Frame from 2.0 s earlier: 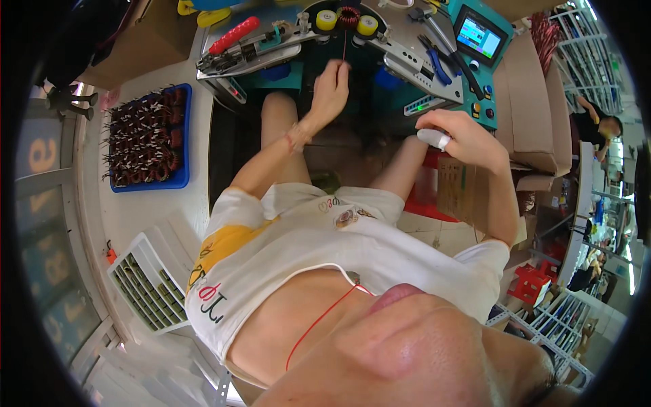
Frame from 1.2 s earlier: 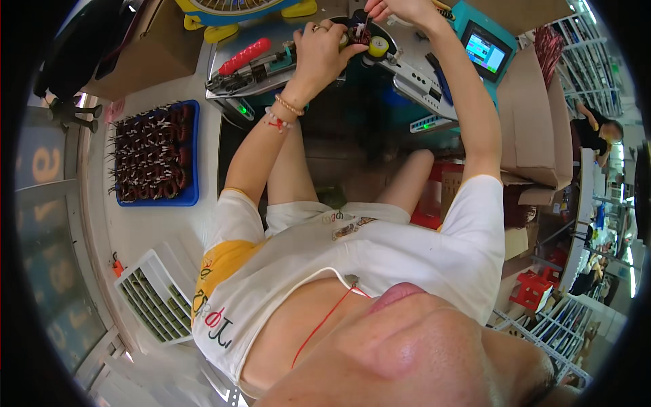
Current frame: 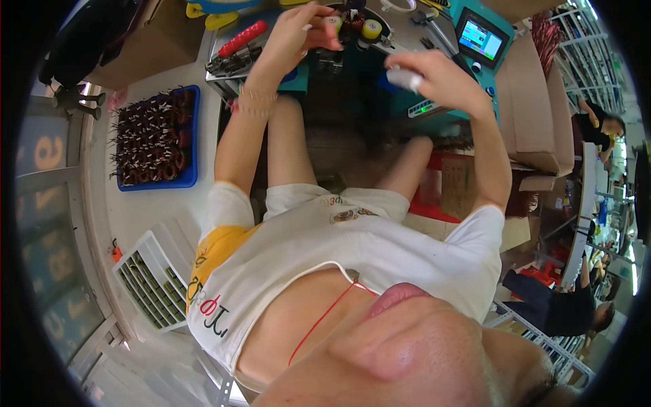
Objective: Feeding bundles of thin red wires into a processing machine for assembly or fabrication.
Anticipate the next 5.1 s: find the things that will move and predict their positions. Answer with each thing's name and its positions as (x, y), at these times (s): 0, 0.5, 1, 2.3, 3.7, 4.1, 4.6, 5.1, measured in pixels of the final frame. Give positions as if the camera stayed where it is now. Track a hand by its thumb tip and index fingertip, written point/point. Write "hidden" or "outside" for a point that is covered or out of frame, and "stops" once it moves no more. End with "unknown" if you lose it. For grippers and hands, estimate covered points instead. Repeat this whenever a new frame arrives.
red wire-wound toroidal coil: (353, 20) (354, 18) (354, 17) hidden outside (262, 117) hidden hidden
left hand: (321, 10)/(334, 16) (359, 31)/(341, 15) (352, 68)/(346, 56) (341, 27)/(321, 15) (215, 15)/(227, 18) (276, 129)/(253, 105) (192, 170)/(172, 172) (178, 169)/(159, 178)
right hand: (400, 76)/(391, 59) outside (415, 40)/(396, 16) (342, 13)/(340, 3) (378, 18)/(379, 1) (282, 121)/(273, 104) (326, 162)/(320, 159) (467, 138)/(475, 131)

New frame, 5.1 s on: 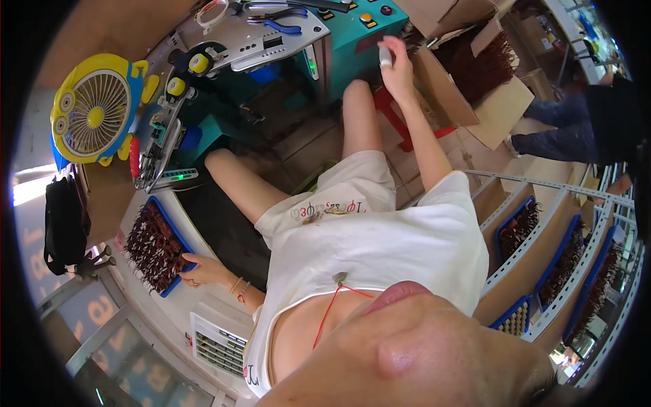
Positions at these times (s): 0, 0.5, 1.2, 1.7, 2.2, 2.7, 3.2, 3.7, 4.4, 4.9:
left hand: (184, 257)/(179, 272) (206, 235)/(195, 234) (267, 211)/(273, 203) (246, 159)/(254, 150) (238, 201)/(243, 190) (259, 137)/(275, 138) (343, 124)/(356, 138) (334, 104)/(346, 115) (323, 125)/(334, 135) (292, 136)/(304, 146)
right hand: (383, 53)/(384, 40) (359, 29)/(364, 20) (330, 160)/(324, 155) (327, 147)/(322, 146) (330, 150)/(323, 149) (404, 167)/(405, 163) (422, 274)/(428, 275) (408, 296)/(408, 295) (387, 313)/(384, 327) (345, 330)/(347, 342)

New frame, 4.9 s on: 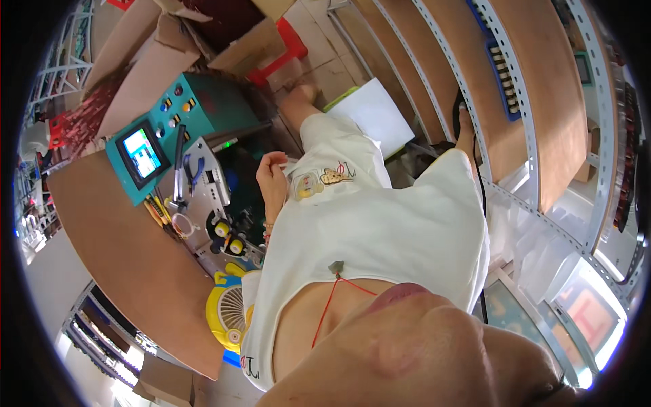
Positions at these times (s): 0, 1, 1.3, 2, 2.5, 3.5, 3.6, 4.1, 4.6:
black waist pouch with strap: (459, 114) (337, 49) outside outside outside outside (491, 37) (366, 59) (375, 67)
left hand: (276, 164)/(284, 156) (274, 103)/(273, 93) outside outside unknown
right hand: (455, 142)/(468, 143) (335, 70)/(358, 48) (290, 34)/(311, 3) outside (390, 44)/(377, 28) unknown

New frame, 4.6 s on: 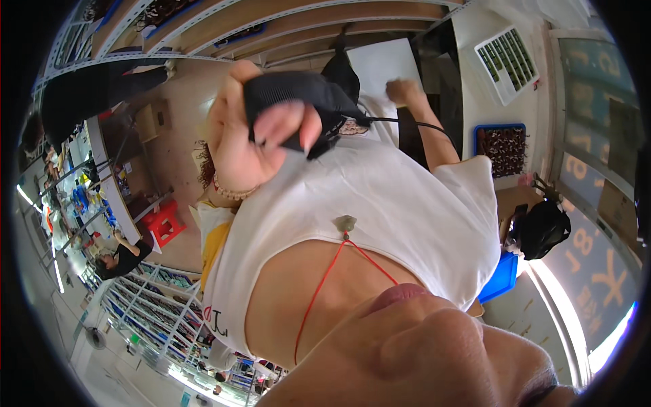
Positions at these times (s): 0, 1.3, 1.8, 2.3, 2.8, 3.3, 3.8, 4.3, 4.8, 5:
black waist pouch with strap: (341, 81) (402, 77) (374, 70) hidden hidden hidden hidden hidden hidden hidden
left hand: (208, 93)/(258, 88) (347, 24)/(369, 22) (323, 12)/(342, 5) (282, 162)/(274, 159) (286, 177)/(279, 173) (302, 192)/(296, 186) (307, 198)/(301, 193) (306, 197)/(301, 193) (311, 193)/(307, 191) (310, 193)/(306, 194)
right hand: (387, 90)/(390, 87) (408, 40)/(394, 25) (368, 47)/(360, 44) (440, 65)/(439, 64) (447, 93)/(446, 92) (472, 145)/(470, 144) (477, 154)/(474, 153) (477, 154)/(474, 153) (479, 145)/(476, 144) (465, 123)/(462, 122)

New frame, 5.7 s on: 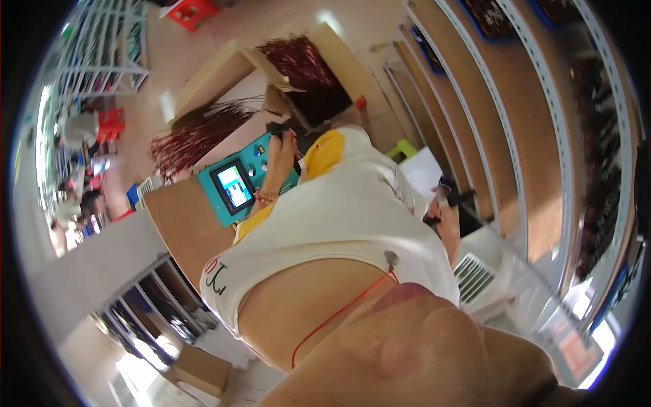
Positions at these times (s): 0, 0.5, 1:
left hand: (295, 129)/(297, 136) (369, 151)/(369, 136) (363, 139)/(369, 133)
right hand: (438, 193)/(430, 191) (392, 168)/(396, 154) (386, 160)/(382, 148)

